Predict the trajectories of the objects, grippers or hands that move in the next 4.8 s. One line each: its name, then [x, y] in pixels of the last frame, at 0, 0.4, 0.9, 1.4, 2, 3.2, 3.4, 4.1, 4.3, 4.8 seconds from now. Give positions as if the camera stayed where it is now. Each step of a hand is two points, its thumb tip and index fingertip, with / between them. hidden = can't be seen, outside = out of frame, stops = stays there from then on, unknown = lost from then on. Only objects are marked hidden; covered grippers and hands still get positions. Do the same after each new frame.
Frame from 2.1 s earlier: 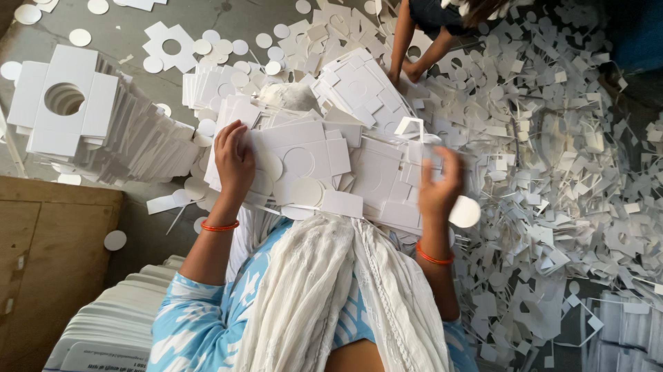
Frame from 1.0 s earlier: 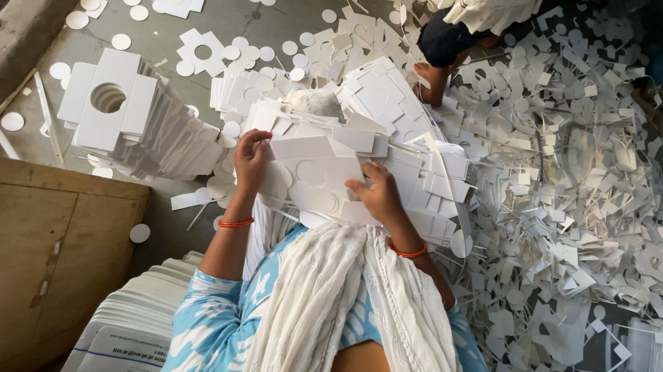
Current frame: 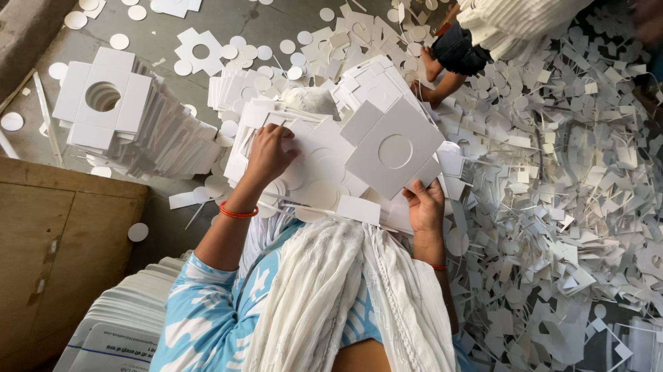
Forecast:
bunch of white cross-shaped card cutouts: [394, 150] [333, 172] [341, 178] [351, 158] [358, 181] [386, 165] [323, 171] [293, 183] [333, 172] [487, 153]
stack of white die-cut card sheets: [331, 170] [331, 170] [331, 170] [331, 170] [331, 170] [331, 170] [331, 170] [351, 179] [331, 189] [319, 169]
left hand: [296, 152]/[290, 133] [286, 139]/[282, 123] [295, 160]/[296, 154] [291, 154]/[295, 149] [324, 185]/[325, 169] [264, 145]/[247, 122] [250, 137]/[220, 112] [238, 132]/[228, 130] [241, 127]/[232, 138] [246, 124]/[230, 135]
right hand: [419, 180]/[418, 170] [363, 186]/[362, 179] [384, 182]/[391, 175] [397, 167]/[399, 154] [389, 183]/[408, 171] [412, 186]/[413, 174] [360, 185]/[360, 176] [324, 195]/[325, 181] [365, 189]/[366, 175] [452, 189]/[467, 165]

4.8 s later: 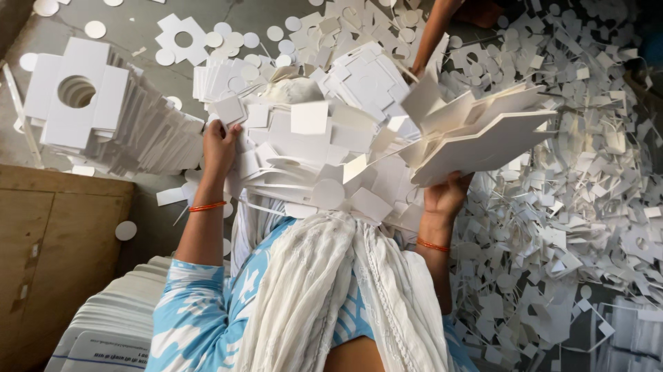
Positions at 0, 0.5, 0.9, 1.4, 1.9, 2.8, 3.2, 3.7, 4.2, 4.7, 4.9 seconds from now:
bunch of white cross-shaped card cutouts: [479, 139] [409, 132] [391, 194] [498, 173] [352, 160] [449, 127] [336, 162] [323, 171] [325, 172] [347, 153] [362, 147]
left hand: [243, 117]/[227, 129] [328, 195]/[326, 153] [297, 154]/[301, 163] [302, 159]/[259, 110] [276, 145]/[283, 147] [268, 145]/[232, 102] [292, 157]/[295, 131] [255, 158]/[275, 114] [286, 152]/[294, 132] [314, 140]/[326, 109] [303, 138]/[307, 114]
right hand: [446, 175]/[460, 152] [411, 171]/[417, 149] [433, 207]/[436, 194] [493, 195]/[492, 179] [380, 187]/[382, 166] [439, 173]/[449, 153] [365, 187]/[366, 170] [366, 185]/[368, 179] [359, 179]/[365, 167] [381, 167]/[402, 143] [394, 165]/[427, 154]

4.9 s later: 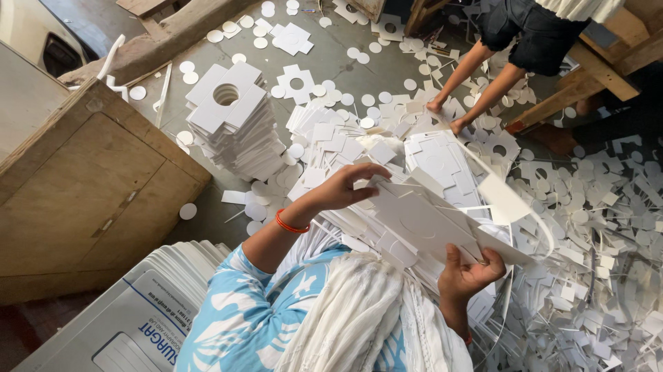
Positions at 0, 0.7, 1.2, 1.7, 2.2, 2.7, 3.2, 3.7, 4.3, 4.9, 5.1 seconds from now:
bunch of white cross-shaped card cutouts: [423, 220] [418, 217] [423, 225] [428, 221] [422, 223] [415, 220] [414, 209] [412, 211] [413, 211] [399, 220] [385, 228]
left hand: [375, 195]/[385, 177] [386, 209]/[399, 181] [385, 205]/[390, 201] [371, 201]/[382, 191] [361, 207]/[371, 196] [362, 207]/[370, 179] [380, 208]/[390, 190] [378, 204]/[382, 196] [379, 205]/[390, 190] [361, 226]/[359, 222] [354, 238]/[356, 231]
right hand: [447, 247]/[483, 248] [436, 243]/[466, 224] [455, 244]/[460, 238] [480, 247]/[480, 244] [478, 250]/[478, 249] [465, 243]/[469, 239] [447, 229]/[450, 225] [422, 238]/[454, 210] [421, 232]/[441, 217] [424, 239]/[425, 228] [414, 240]/[411, 230]

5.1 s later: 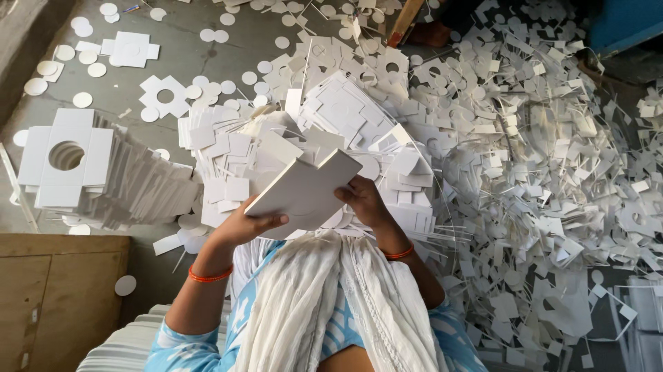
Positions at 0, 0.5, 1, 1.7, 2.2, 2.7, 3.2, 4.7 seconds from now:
bunch of white cross-shaped card cutouts: [305, 193] [312, 207] [317, 208] [309, 167] [112, 115] [87, 144] [100, 145] [100, 145]
left hand: [284, 218]/[284, 210] [290, 216]/[309, 210] [302, 223]/[325, 222] [302, 189]/[311, 172] [114, 140]/[108, 122] [72, 141]/[22, 132] unknown
right hand: [340, 189]/[333, 180] [339, 184]/[332, 186] [335, 191]/[328, 189] [320, 194]/[329, 178] [404, 166]/[420, 144] [396, 176]/[406, 158] [371, 199]/[381, 173] [346, 207]/[331, 177]

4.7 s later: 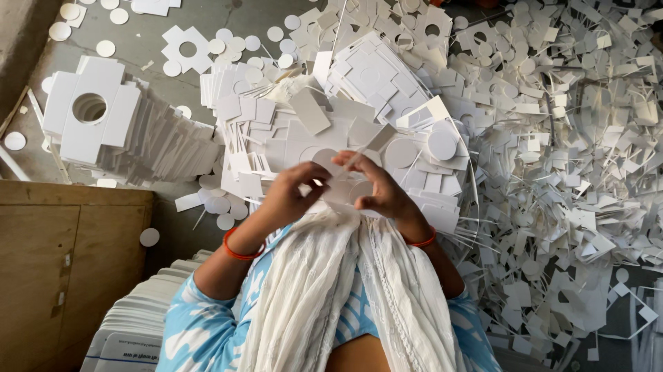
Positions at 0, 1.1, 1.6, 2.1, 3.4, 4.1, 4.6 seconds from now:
bunch of white card offcut frames: [331, 165] [333, 173] [366, 116] [581, 114] hidden hidden hidden
left hand: [324, 195]/[329, 183] [223, 134]/[218, 116] [298, 154]/[287, 132] [307, 166]/[295, 138] [405, 165]/[397, 151] [415, 173]/[402, 156] [414, 167]/[405, 150]
right hand: [357, 201]/[343, 163] [304, 206]/[315, 199] [404, 131]/[394, 133] [617, 140]/[596, 148] [369, 150]/[374, 152] [383, 190]/[386, 188] [374, 177]/[374, 172]

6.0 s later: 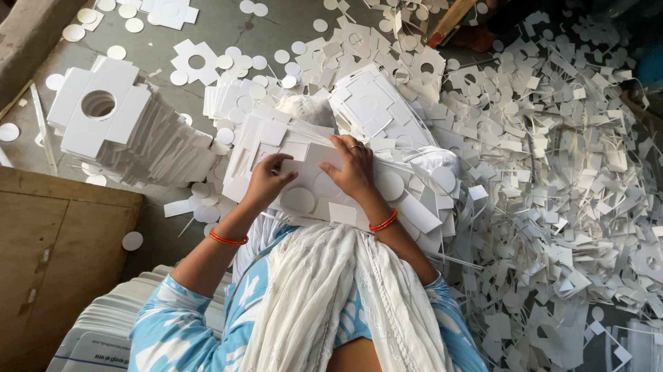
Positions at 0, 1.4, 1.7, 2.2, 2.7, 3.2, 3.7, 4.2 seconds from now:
left hand: [298, 174]/[293, 156] [264, 158]/[232, 130] [256, 142]/[241, 127] [263, 159]/[264, 143] [272, 146]/[251, 121] [264, 146]/[272, 154] [272, 154]/[279, 158] [279, 174]/[284, 160]
right hand: [318, 165]/[330, 137] [339, 170]/[347, 158] [308, 168]/[316, 138] [306, 169]/[312, 133] [307, 168]/[315, 149] [304, 176]/[308, 145] [296, 165]/[304, 165] [307, 148]/[311, 155]

